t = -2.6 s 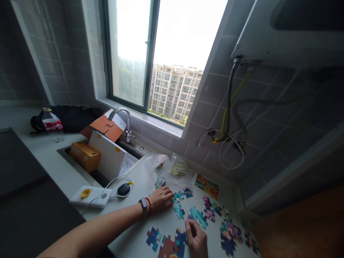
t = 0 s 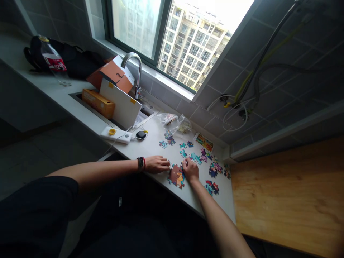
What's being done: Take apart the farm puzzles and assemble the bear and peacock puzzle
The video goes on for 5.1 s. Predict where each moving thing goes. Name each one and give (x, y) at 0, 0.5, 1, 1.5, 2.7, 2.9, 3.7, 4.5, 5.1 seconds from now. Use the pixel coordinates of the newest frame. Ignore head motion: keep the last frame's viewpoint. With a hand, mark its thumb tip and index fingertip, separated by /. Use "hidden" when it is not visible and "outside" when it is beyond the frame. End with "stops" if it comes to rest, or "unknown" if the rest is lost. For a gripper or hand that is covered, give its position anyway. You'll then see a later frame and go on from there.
teal and brown puzzle piece with yellow leaf: (171, 168) (170, 162) (169, 162) (170, 160) (182, 154) (187, 153) (187, 155) (182, 160) (182, 158)
left hand: (165, 171)/(168, 172) (165, 165)/(170, 163) (166, 166)/(170, 160) (166, 161)/(171, 157) (177, 152)/(182, 154) (183, 151)/(185, 150) (182, 156)/(182, 156) (180, 161)/(182, 159) (179, 161)/(183, 157)
right hand: (185, 161)/(184, 163) (185, 161)/(184, 163) (184, 161)/(184, 163) (189, 159)/(188, 161) (184, 157)/(182, 153) (188, 156)/(188, 153) (189, 155)/(188, 154) (190, 157)/(186, 154) (186, 158)/(184, 155)

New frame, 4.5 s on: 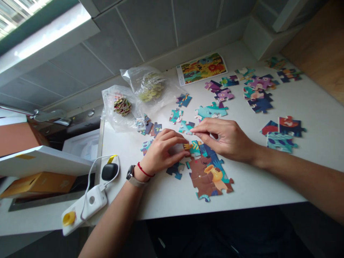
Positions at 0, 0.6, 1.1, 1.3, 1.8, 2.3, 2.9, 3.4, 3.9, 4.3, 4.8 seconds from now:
teal and brown puzzle piece with yellow leaf: (192, 148) (190, 146) (195, 137) (209, 140) (260, 168) (263, 171) stops
blue puzzle piece with small orange pattern: (184, 100) (184, 100) (184, 100) (184, 100) (184, 100) (184, 100) (184, 100) (184, 100) (184, 100) (186, 99) (215, 113)
left hand: (189, 153)/(190, 145) (190, 155)/(188, 142) (192, 151)/(189, 131) (198, 162)/(193, 133) (204, 188)/(207, 157) (194, 158)/(196, 152) (188, 152)/(191, 150) (188, 149)/(190, 147) (186, 148)/(190, 147) (185, 146)/(187, 145) (185, 146)/(187, 144)
right hand: (199, 134)/(188, 136) (196, 139)/(187, 137) (198, 136)/(186, 127) (214, 138)/(204, 132) (265, 178)/(265, 176) (302, 138)/(299, 135) (276, 106)/(272, 92) (257, 89)/(252, 77) (192, 108)/(191, 99) (187, 105)/(190, 96) (210, 124)/(215, 110)

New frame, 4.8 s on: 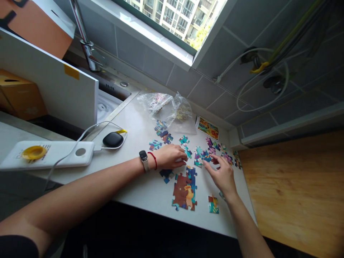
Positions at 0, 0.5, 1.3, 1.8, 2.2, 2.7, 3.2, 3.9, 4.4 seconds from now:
blue puzzle piece with small orange pattern: (207, 156) (209, 167) stops
brown and blue bear-head puzzle piece: (168, 138) (170, 141) (176, 147) (185, 168) (182, 170) (182, 171) (183, 172) (181, 169) (181, 169)
left hand: (184, 163)/(184, 163) (167, 141)/(179, 138) (185, 143)/(182, 143) (190, 167)/(184, 167) (183, 171)/(184, 168) (182, 173)/(185, 171) (182, 172)/(185, 169) (185, 145)/(179, 150) (185, 148)/(180, 151)
right hand: (205, 160)/(209, 155) (200, 184)/(198, 175) (193, 166)/(189, 161) (192, 166)/(190, 167) (192, 166)/(186, 166) (189, 167)/(187, 168) (191, 167)/(187, 169) (201, 161)/(196, 166) (206, 161)/(199, 167)

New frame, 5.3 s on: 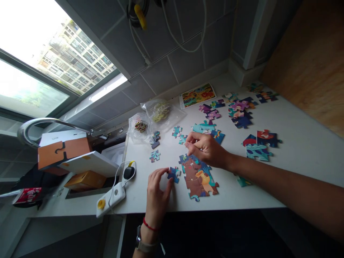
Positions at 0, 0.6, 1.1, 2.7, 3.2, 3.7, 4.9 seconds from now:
brown and blue bear-head puzzle piece: (185, 161) (185, 161) (184, 161) hidden hidden hidden (170, 161)
dark blue puzzle piece with teal corner: (174, 174) (182, 166) (192, 133) (197, 168) stops
assembled bear puzzle section: (199, 178) (199, 178) (200, 174) (181, 181) stops
purple and teal pair of puzzle pieces: (239, 107) (239, 107) (239, 107) (239, 107) (239, 107) (241, 106) (179, 115)
left hand: (169, 177)/(168, 170) (177, 168)/(177, 162) (220, 199)/(213, 168) (191, 164)/(197, 162) (240, 129)/(242, 118) (239, 115)/(242, 106) (177, 121)/(176, 116)
right hand: (185, 145)/(189, 159) (186, 166)/(171, 157) (193, 130)/(189, 125) (191, 164)/(193, 159) unknown

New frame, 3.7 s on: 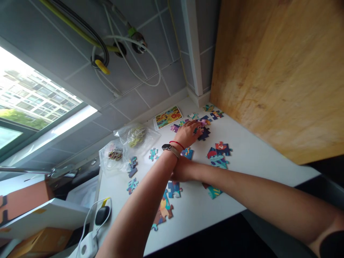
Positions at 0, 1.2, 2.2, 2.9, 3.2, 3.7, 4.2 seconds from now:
purple and teal pair of puzzle pieces: (201, 123) (150, 140) (162, 161) (165, 159) (165, 161) (165, 160) (163, 157)
left hand: (201, 132)/(202, 124) (147, 147)/(147, 141) (152, 160)/(155, 154) (164, 167)/(164, 160) (166, 168)/(164, 168) (164, 166)/(165, 169) (161, 163)/(163, 166)
right hand: (167, 175)/(161, 168) (157, 160)/(158, 163) (157, 163)/(159, 158) (158, 151)/(165, 156) (160, 153)/(167, 156) (162, 153)/(164, 151) (161, 159)/(160, 149)

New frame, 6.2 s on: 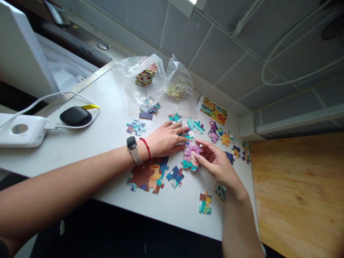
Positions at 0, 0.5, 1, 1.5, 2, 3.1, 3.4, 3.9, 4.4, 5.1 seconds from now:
blue puzzle piece with small orange pattern: hidden hidden (208, 157) (207, 158) (206, 158) (208, 151) (204, 152) (203, 154) stops
purple and teal pair of puzzle pieces: (191, 156) (191, 162) (191, 163) (192, 163) (192, 163) (192, 164) (192, 170) (194, 173) stops
left hand: (185, 148)/(188, 143) (185, 148)/(190, 146) (186, 167)/(192, 164) (188, 167)/(194, 166) (189, 166)/(195, 166) (187, 167)/(192, 164) (185, 173)/(193, 170) (196, 166)/(195, 168) (193, 164)/(192, 167) (193, 163)/(191, 166)
right hand: (194, 156)/(192, 142) (194, 160)/(193, 149) (209, 160)/(208, 151) (208, 163)/(207, 152) (209, 163)/(206, 153) (212, 156)/(207, 144) (215, 154)/(206, 144) (203, 156)/(197, 147) (213, 154)/(205, 144) (209, 151)/(208, 142)

